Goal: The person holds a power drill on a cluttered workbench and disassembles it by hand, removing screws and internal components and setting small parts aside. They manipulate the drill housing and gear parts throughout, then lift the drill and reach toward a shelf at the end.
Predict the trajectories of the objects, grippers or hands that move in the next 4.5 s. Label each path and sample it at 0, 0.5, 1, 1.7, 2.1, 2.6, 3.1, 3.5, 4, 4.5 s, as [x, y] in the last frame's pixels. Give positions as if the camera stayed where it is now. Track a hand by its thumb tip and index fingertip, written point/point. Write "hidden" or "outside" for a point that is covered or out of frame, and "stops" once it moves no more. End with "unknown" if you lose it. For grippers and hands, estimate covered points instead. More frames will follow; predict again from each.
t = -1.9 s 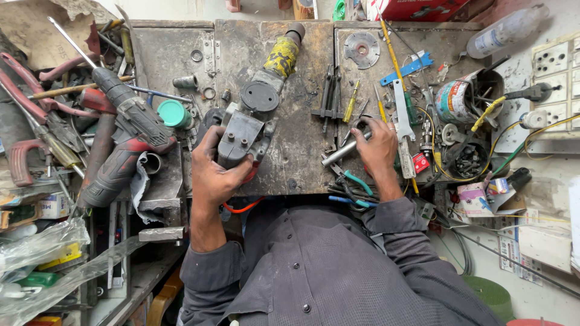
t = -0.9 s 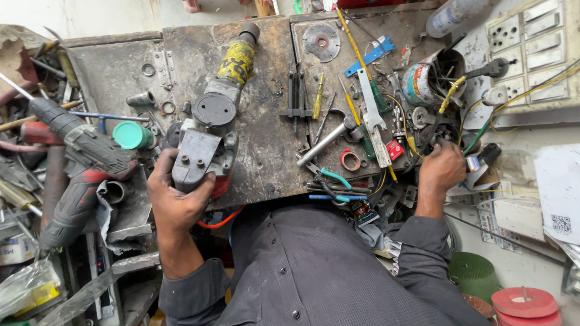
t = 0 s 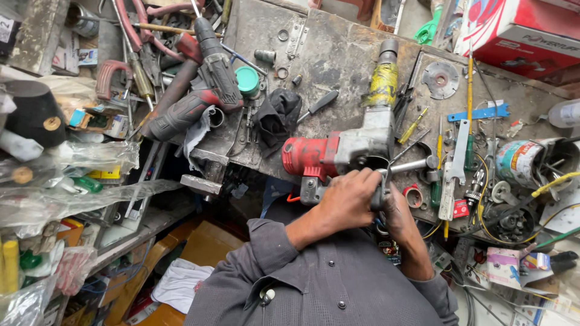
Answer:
red and grey hammer drill with yellow-taped nose: [355, 148] [358, 144] [336, 131] [329, 131] [328, 125] [331, 124] stops
black cloth rag: [276, 116] [276, 116] [276, 101] hidden hidden hidden [383, 95] [386, 95] hidden hidden
left hand: [372, 207]/[374, 184] [319, 150]/[304, 134] [279, 106]/[276, 92] [325, 193]/[333, 179] [357, 164]/[359, 148] [390, 116]/[390, 95] [402, 107]/[394, 86] [409, 101]/[396, 69] [374, 164]/[375, 148] [364, 213]/[368, 194]
right hand: [390, 197]/[369, 183] [374, 184]/[366, 175] [331, 165]/[350, 157] [328, 158]/[355, 163] [321, 158]/[353, 166] [317, 156]/[347, 159] [315, 158]/[344, 155] [318, 158]/[345, 156] [325, 156]/[352, 163] [331, 157]/[354, 163]

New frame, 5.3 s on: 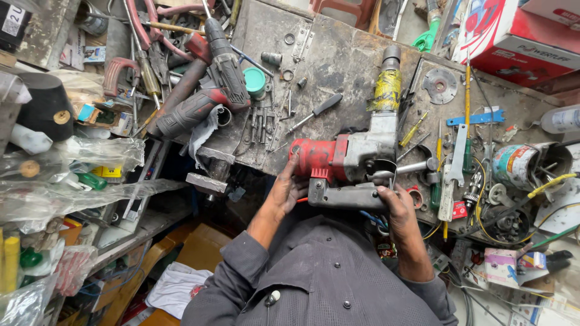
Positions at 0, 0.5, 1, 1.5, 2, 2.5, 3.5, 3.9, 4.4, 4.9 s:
red and grey hammer drill with yellow-taped nose: [359, 149] [353, 149] [334, 129] [332, 116] [342, 114] [343, 113] [358, 126] [355, 116] [354, 108] [370, 118]
black cloth rag: hidden hidden [364, 151] [364, 151] [356, 148] [374, 157] [371, 172] [369, 178] stops
left hand: [293, 152]/[312, 156] [300, 139]/[295, 132] [312, 117]/[277, 81] [338, 131]/[301, 83] [344, 142]/[317, 92] [346, 142]/[320, 89] [360, 146]/[335, 103] [359, 128]/[339, 101] [360, 121]/[341, 95] [365, 128]/[350, 112]
right hand: [383, 189]/[375, 182] [367, 195]/[352, 185] [321, 158]/[299, 167] [307, 149]/[288, 160] [332, 166]/[353, 158] [378, 167]/[388, 170] [329, 154]/[356, 107] [355, 135]/[357, 105] [359, 132]/[360, 109] [374, 100]/[377, 112]

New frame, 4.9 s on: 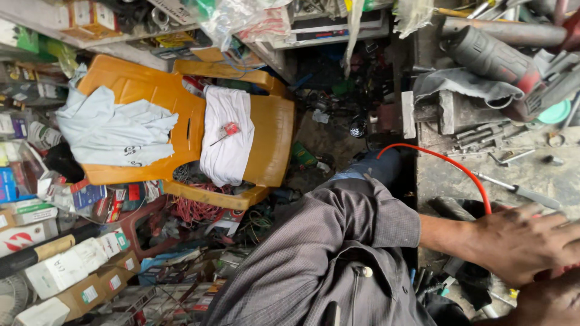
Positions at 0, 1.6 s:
red and grey hammer drill with yellow-taped nose: [564, 270] [513, 243]
left hand: [558, 272]/[575, 250] [355, 155]/[368, 149]
right hand: outside/[558, 267] [528, 266]/[532, 268]

